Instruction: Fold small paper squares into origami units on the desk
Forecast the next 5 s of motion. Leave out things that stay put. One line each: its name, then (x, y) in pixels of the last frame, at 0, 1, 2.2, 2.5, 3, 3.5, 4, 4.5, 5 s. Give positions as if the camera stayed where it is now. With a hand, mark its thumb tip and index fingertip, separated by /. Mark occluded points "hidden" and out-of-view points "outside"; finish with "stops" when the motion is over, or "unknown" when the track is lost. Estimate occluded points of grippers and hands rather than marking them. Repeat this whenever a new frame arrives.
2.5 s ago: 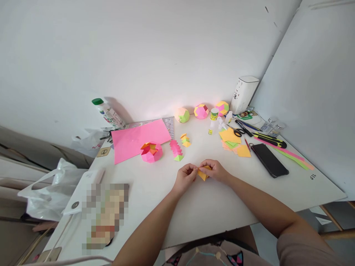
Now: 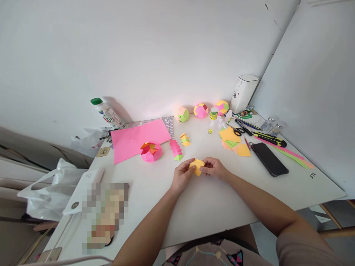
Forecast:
left hand: (195, 166)/(195, 160) (199, 168)/(202, 165) (199, 169)/(203, 170) (200, 169)/(203, 170) (200, 170)/(203, 170) (199, 168)/(199, 171) stops
right hand: (200, 169)/(201, 167) (201, 167)/(201, 164) (202, 166)/(202, 166) (202, 166)/(203, 166) (203, 165)/(203, 166) (204, 161)/(203, 163) (202, 166)/(202, 166) stops

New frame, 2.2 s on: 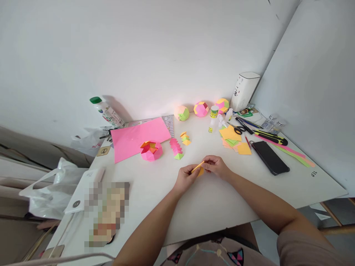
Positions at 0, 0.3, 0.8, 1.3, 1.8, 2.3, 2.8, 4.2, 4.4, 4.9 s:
left hand: (200, 168)/(204, 168) (200, 168)/(204, 168) (200, 168)/(204, 169) (199, 167)/(199, 170) stops

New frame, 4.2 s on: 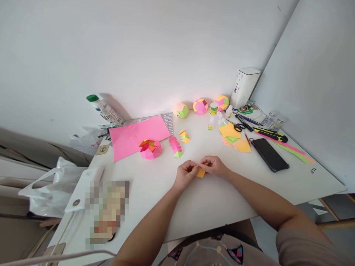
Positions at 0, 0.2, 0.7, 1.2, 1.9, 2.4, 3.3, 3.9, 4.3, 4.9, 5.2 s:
yellow-orange folded paper: (201, 171) (200, 170) (197, 170) (198, 167) (198, 164) (199, 164) (198, 168) stops
left hand: (199, 166)/(198, 169) (196, 165)/(196, 168) (197, 165)/(196, 168) (194, 162)/(193, 166) (193, 160)/(194, 159) (194, 161)/(194, 159) (196, 164)/(198, 159) (198, 165)/(198, 160) (198, 164)/(197, 160) (197, 163)/(197, 161) (197, 163)/(197, 165)
right hand: (201, 166)/(201, 167) (203, 162)/(204, 164) (202, 163)/(203, 164) (204, 160)/(206, 161) (203, 158)/(202, 159) (202, 161)/(200, 158) (202, 162)/(200, 161) (201, 165)/(198, 163) (200, 165)/(197, 163) stops

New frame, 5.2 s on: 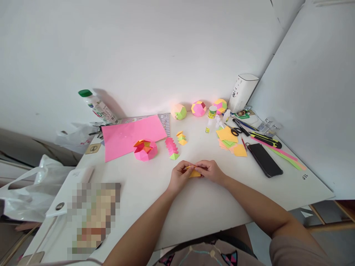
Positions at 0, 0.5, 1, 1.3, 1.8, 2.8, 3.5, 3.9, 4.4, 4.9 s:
left hand: (194, 166)/(194, 168) (194, 167)/(194, 168) (195, 167)/(195, 168) (194, 167)/(195, 168) (195, 168)/(196, 169) (194, 168)/(194, 170) (195, 168)/(188, 175) (193, 166)/(192, 171) (190, 164)/(189, 168) (192, 165)/(190, 160)
right hand: (195, 168)/(193, 169) (195, 168)/(195, 169) (196, 169)/(194, 169) (196, 168)/(196, 166) (197, 168)/(197, 170) (197, 169)/(197, 172) (198, 168)/(198, 171) (196, 170)/(197, 170) (198, 166)/(196, 161) (198, 167)/(196, 162)

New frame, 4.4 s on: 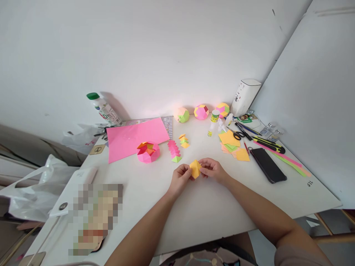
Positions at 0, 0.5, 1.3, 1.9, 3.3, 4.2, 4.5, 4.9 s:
left hand: (193, 168)/(192, 172) (194, 169)/(192, 164) (198, 172)/(198, 166) (199, 173)/(197, 168) stops
right hand: (200, 170)/(198, 164) (200, 170)/(198, 165) (200, 172)/(197, 168) (200, 171)/(198, 168) (199, 173)/(196, 170) stops

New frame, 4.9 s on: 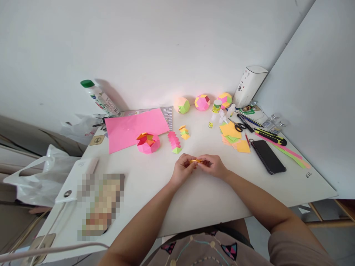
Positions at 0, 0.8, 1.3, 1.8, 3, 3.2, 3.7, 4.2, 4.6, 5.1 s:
yellow-orange folded paper: (197, 161) (198, 161) (197, 163) (197, 163) (198, 162) (198, 161) (199, 163) (198, 163) (201, 153) (194, 158)
left hand: (197, 162)/(196, 161) (198, 162)/(198, 164) (198, 162)/(196, 165) (198, 162)/(196, 165) (194, 158)/(194, 164) (195, 159)/(194, 162) (198, 161)/(195, 165) (196, 161)/(195, 166) (190, 155)/(191, 162) (192, 155)/(194, 162)
right hand: (199, 164)/(196, 162) (200, 163)/(197, 161) (199, 163)/(199, 165) (200, 163)/(200, 166) (202, 158)/(200, 162) (203, 158)/(201, 161) (201, 160)/(200, 163) (201, 160)/(200, 164) (207, 155)/(203, 155) (200, 164)/(196, 159)

